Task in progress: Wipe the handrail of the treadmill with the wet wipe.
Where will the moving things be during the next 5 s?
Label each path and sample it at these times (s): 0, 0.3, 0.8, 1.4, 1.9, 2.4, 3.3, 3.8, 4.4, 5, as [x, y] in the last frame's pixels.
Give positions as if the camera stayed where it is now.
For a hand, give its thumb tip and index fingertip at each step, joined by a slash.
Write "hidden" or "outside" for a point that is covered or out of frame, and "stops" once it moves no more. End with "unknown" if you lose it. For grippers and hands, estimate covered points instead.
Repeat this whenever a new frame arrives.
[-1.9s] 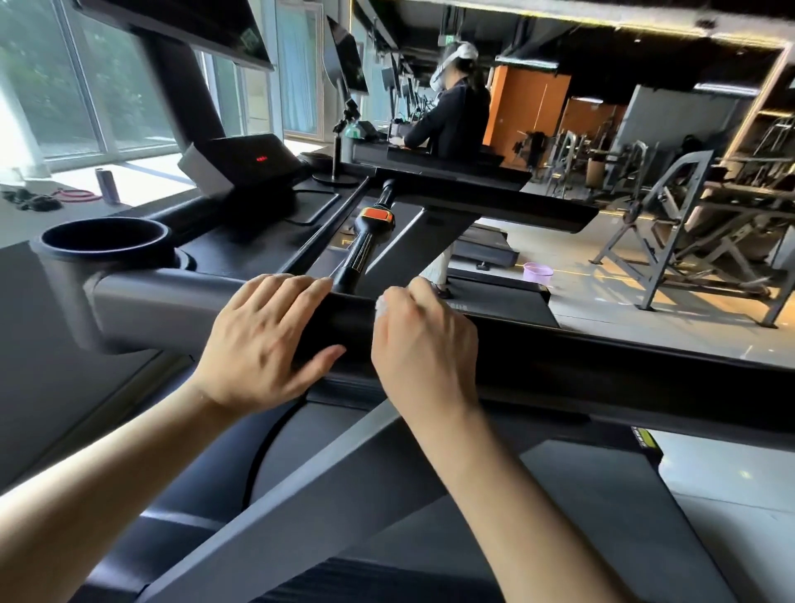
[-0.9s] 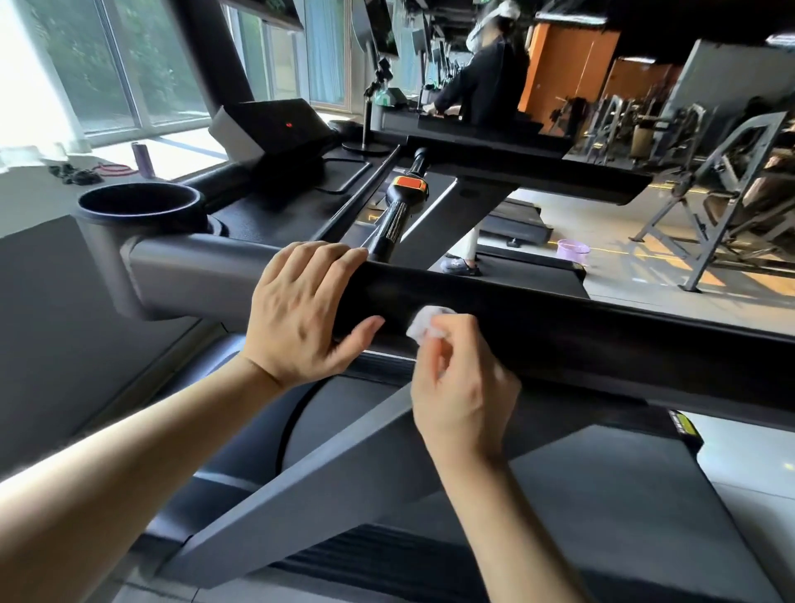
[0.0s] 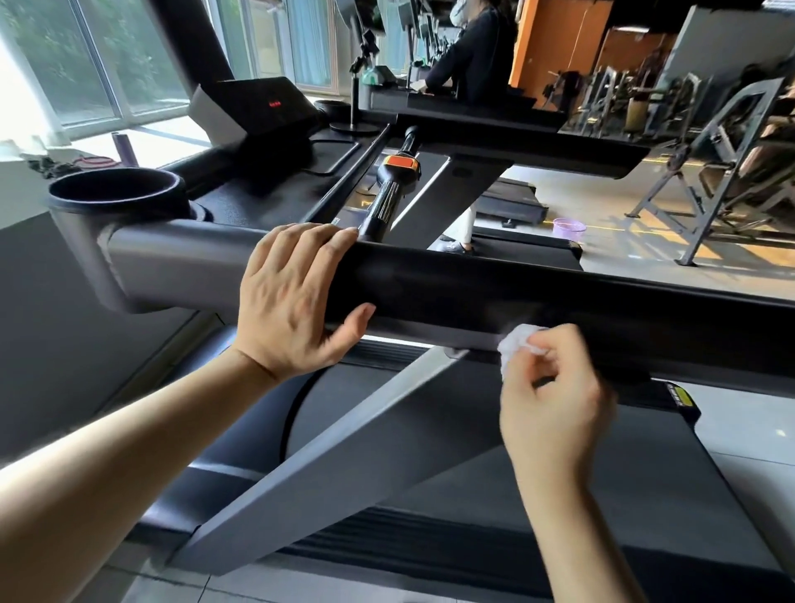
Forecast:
white wet wipe: [518, 344] [395, 331] [399, 344] [422, 331] [447, 349] [386, 348] [304, 309] [301, 297] [341, 292] [306, 257]
left hand: [366, 292]/[341, 229] [361, 294]/[341, 226] [360, 297]/[342, 228] [355, 309]/[339, 243] [436, 333]/[449, 366] [390, 361]/[404, 360] [301, 309]/[294, 316] [298, 304]/[297, 309] [335, 292]/[345, 309] [293, 265]/[310, 272]
right hand: [538, 354]/[530, 356] [414, 337]/[402, 341] [420, 343]/[403, 350] [453, 323]/[438, 343] [474, 316]/[453, 314] [484, 234]/[490, 268] [488, 236]/[488, 269] [489, 238]/[489, 266] [490, 233]/[489, 264] [485, 233]/[484, 265]

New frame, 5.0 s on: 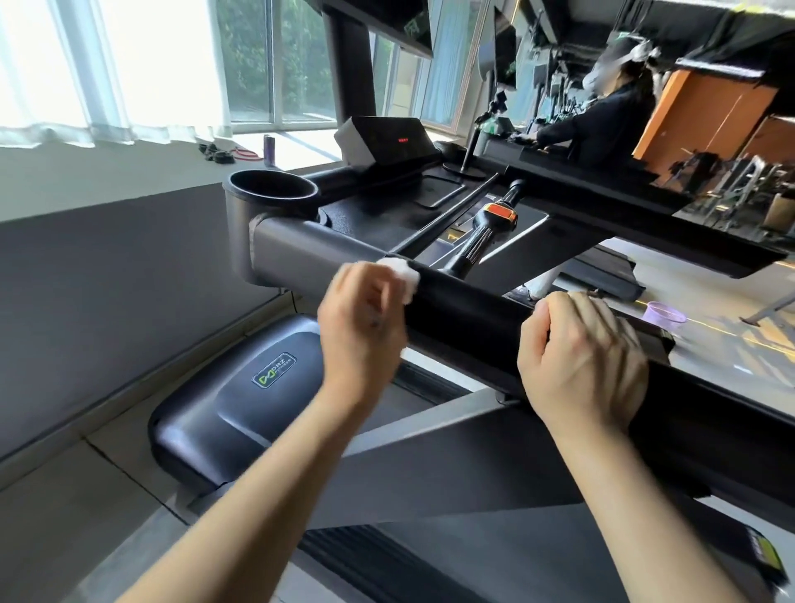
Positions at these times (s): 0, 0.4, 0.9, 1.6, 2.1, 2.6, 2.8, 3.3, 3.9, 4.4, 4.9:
white wet wipe: [400, 276] hidden hidden hidden hidden hidden hidden hidden hidden hidden [550, 325]
left hand: [387, 279]/[401, 289] [500, 326]/[516, 321] [474, 280]/[472, 298] [517, 319]/[515, 327] [479, 291]/[485, 300] [469, 289]/[478, 292] [493, 300]/[498, 301] [482, 312]/[493, 308] [490, 350]/[510, 347] [475, 296]/[494, 301] [462, 290]/[469, 286]
right hand: [565, 297]/[556, 326] [555, 299]/[554, 324] [557, 302]/[554, 325] [552, 305]/[553, 327] [555, 306]/[554, 325] [553, 310]/[552, 323] [554, 310]/[553, 323] [557, 311]/[554, 323] [552, 311]/[549, 323] [475, 345]/[491, 301] [585, 347]/[592, 366]

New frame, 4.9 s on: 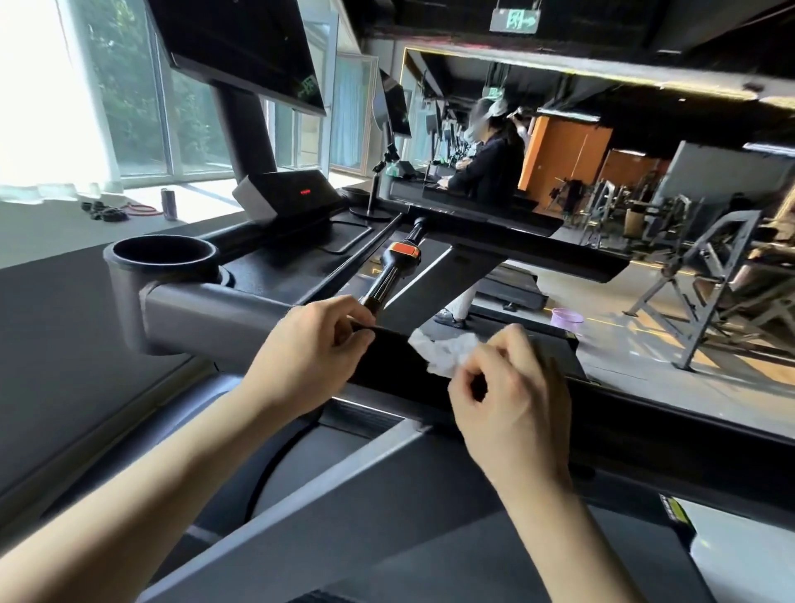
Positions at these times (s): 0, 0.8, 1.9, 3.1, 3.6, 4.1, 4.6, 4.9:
white wet wipe: [443, 352] [342, 311] [207, 277] [148, 290] [245, 322] [282, 340] [154, 313] [284, 351]
left hand: [366, 331]/[371, 327] [207, 325]/[214, 318] [131, 293]/[146, 247] [135, 289]/[142, 241] [139, 288]/[146, 242] stops
right hand: [475, 366]/[481, 382] [360, 326]/[360, 343] [200, 292]/[202, 306] [148, 303]/[147, 309] [231, 339]/[225, 339] [268, 358]/[265, 359] [141, 335]/[141, 336] [269, 360]/[266, 363]

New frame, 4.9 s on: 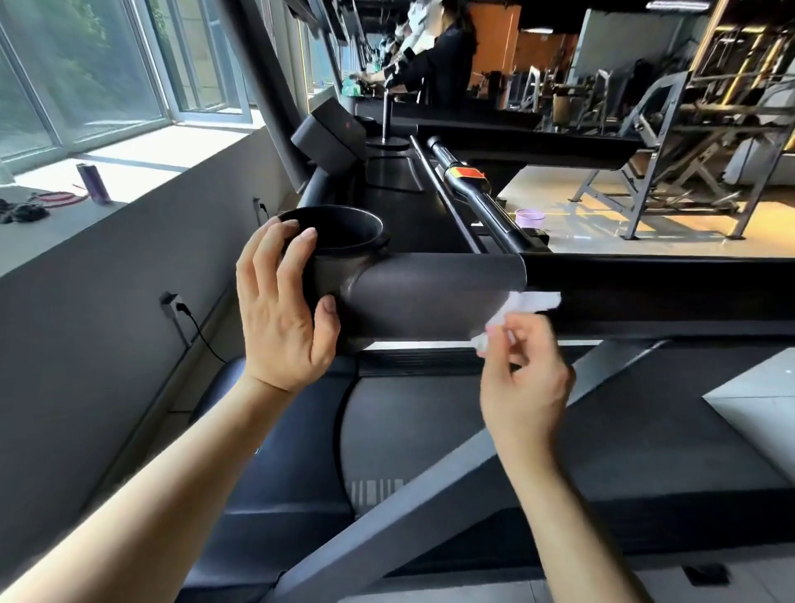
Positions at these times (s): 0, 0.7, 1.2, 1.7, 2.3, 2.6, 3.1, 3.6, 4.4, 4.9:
white wet wipe: [518, 310] [608, 322] [539, 335] [446, 326] [328, 299] [342, 293] [367, 320] [346, 333] [265, 271] [273, 297]
left hand: [329, 285]/[308, 226] [331, 284]/[304, 226] [330, 285]/[307, 227] [327, 288]/[310, 230] [302, 317]/[305, 331] [344, 301]/[341, 334] [352, 328]/[349, 340] [323, 337]/[320, 350] [264, 259]/[279, 268] [310, 302]/[292, 263]
right hand: [499, 324]/[499, 328] [586, 333]/[594, 332] [514, 354]/[517, 347] [444, 335]/[437, 338] [329, 298]/[328, 308] [364, 311]/[327, 320] [404, 250]/[407, 261] [404, 246]/[409, 255] stops

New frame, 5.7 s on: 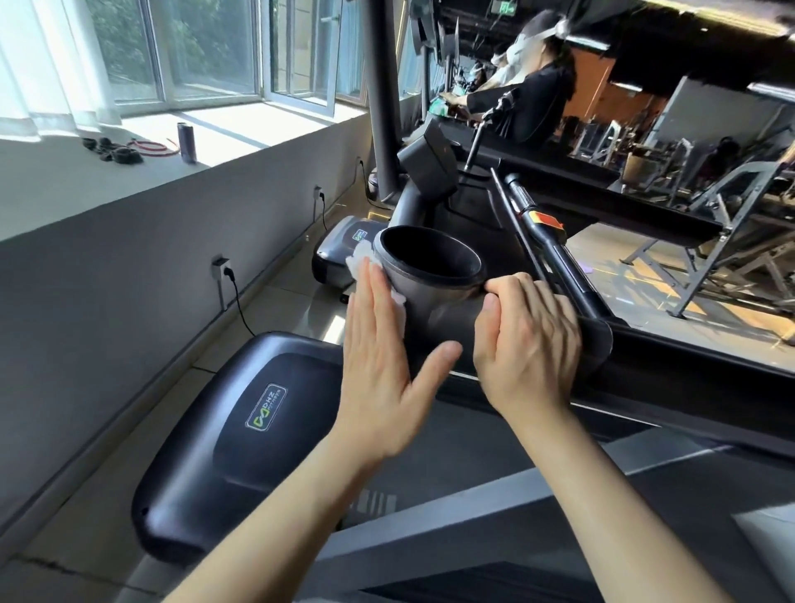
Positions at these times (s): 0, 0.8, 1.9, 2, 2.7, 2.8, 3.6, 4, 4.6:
white wet wipe: [370, 267] [564, 324] [790, 403] [790, 403] [703, 388] [720, 392] outside outside outside
left hand: [446, 334]/[372, 268] [628, 420]/[585, 342] outside/[776, 376] outside/[786, 372] [720, 375]/[697, 347] [735, 375]/[712, 350] outside outside outside
right hand: [495, 294]/[493, 298] [641, 332]/[623, 322] outside outside [715, 371]/[712, 368] [741, 370]/[735, 371] outside outside outside

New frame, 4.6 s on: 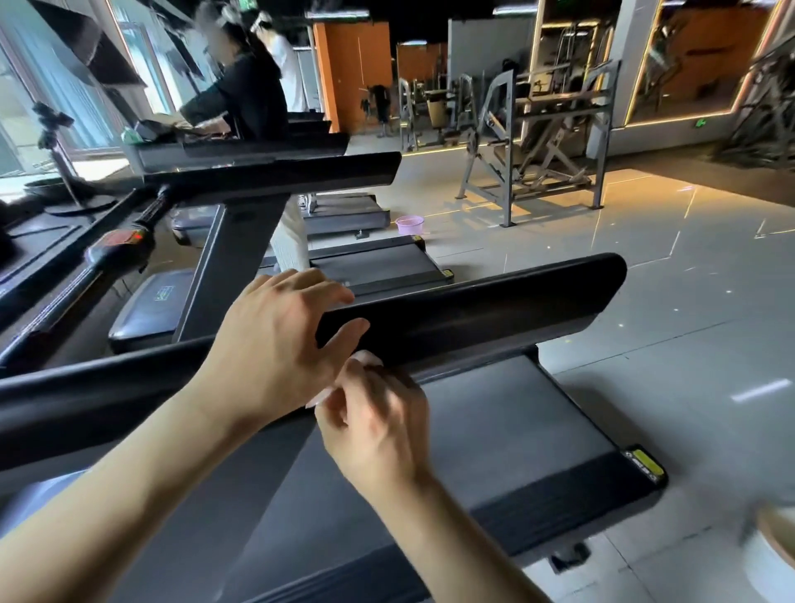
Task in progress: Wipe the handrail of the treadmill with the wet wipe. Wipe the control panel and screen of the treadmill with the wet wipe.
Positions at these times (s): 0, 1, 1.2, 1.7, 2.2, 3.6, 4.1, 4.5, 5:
white wet wipe: [354, 366] [567, 321] [601, 311] [568, 261] [551, 269] [469, 291] [407, 180] [356, 114] [224, 167]
left hand: [361, 318]/[346, 307] [522, 303]/[491, 288] [547, 298]/[516, 285] [599, 256]/[566, 259] [616, 248]/[578, 244] [484, 294]/[501, 318] [408, 148]/[385, 179] [362, 100]/[351, 129] [218, 173]/[232, 174]
right hand: [343, 387]/[347, 387] [569, 317]/[592, 323] [606, 302]/[614, 301] [576, 251]/[570, 265] [558, 275]/[554, 284] [449, 294]/[458, 274] [399, 176]/[394, 179] [353, 113]/[341, 106] [219, 161]/[225, 148]

